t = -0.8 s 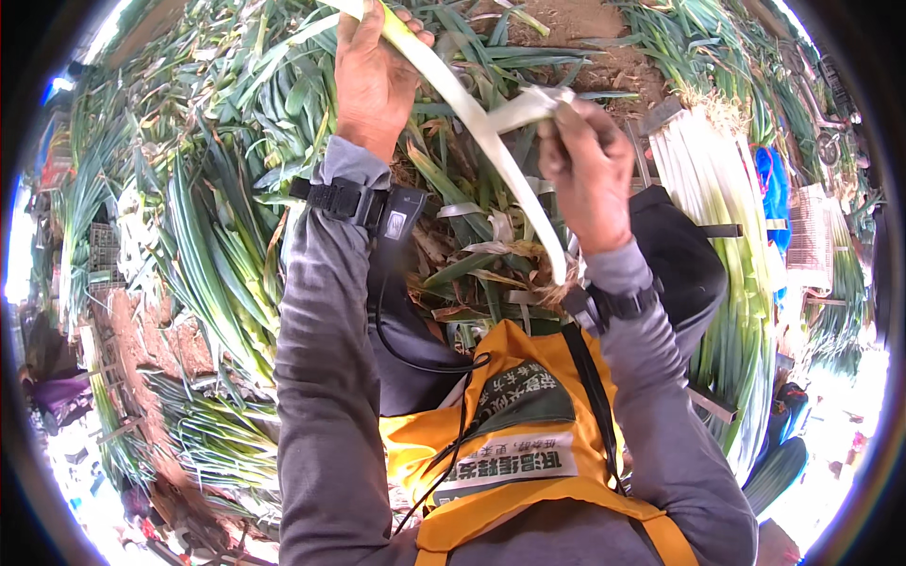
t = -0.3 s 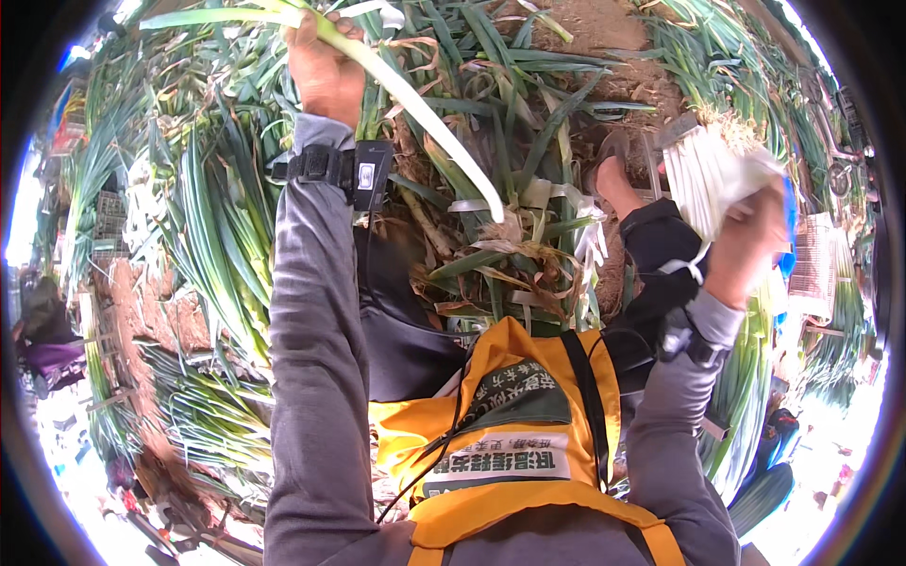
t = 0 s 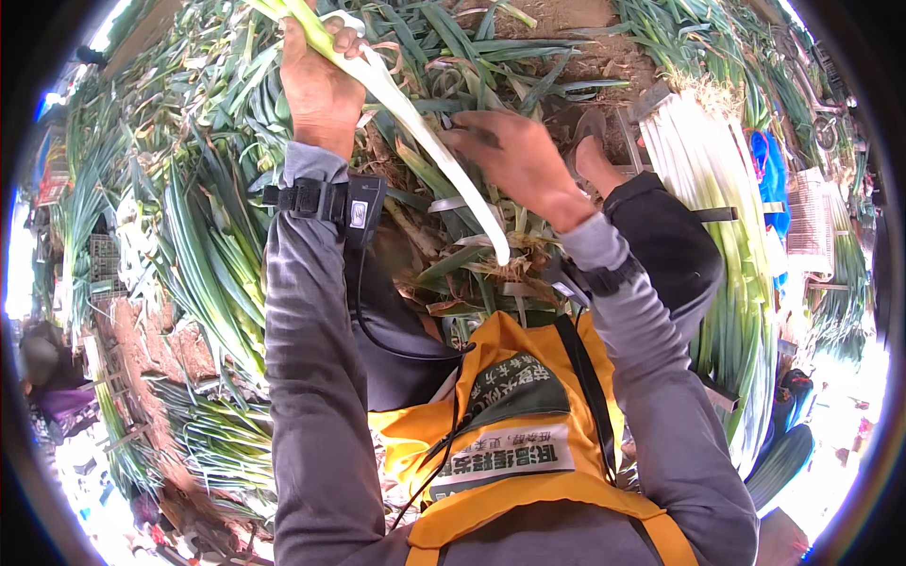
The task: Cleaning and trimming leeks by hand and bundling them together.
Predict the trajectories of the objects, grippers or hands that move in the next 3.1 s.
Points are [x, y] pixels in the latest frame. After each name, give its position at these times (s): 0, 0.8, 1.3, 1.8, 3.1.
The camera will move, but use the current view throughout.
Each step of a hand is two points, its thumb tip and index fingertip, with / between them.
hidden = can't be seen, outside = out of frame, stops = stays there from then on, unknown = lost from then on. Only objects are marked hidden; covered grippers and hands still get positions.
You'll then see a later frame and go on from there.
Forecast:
long white leek with green top: [396, 102] [397, 112] [386, 115] [338, 112] [331, 120]
thin pale strip of leek skin: hidden hidden [509, 135] [558, 214] hidden
left hand: [287, 19]/outside [288, 20]/outside [244, 31]/outside [191, 74]/[225, 39] [176, 80]/[198, 56]
right hand: [457, 138]/[464, 124] [428, 133]/[424, 127] [563, 91]/[546, 92] [614, 180]/[609, 178] [476, 215]/[460, 192]

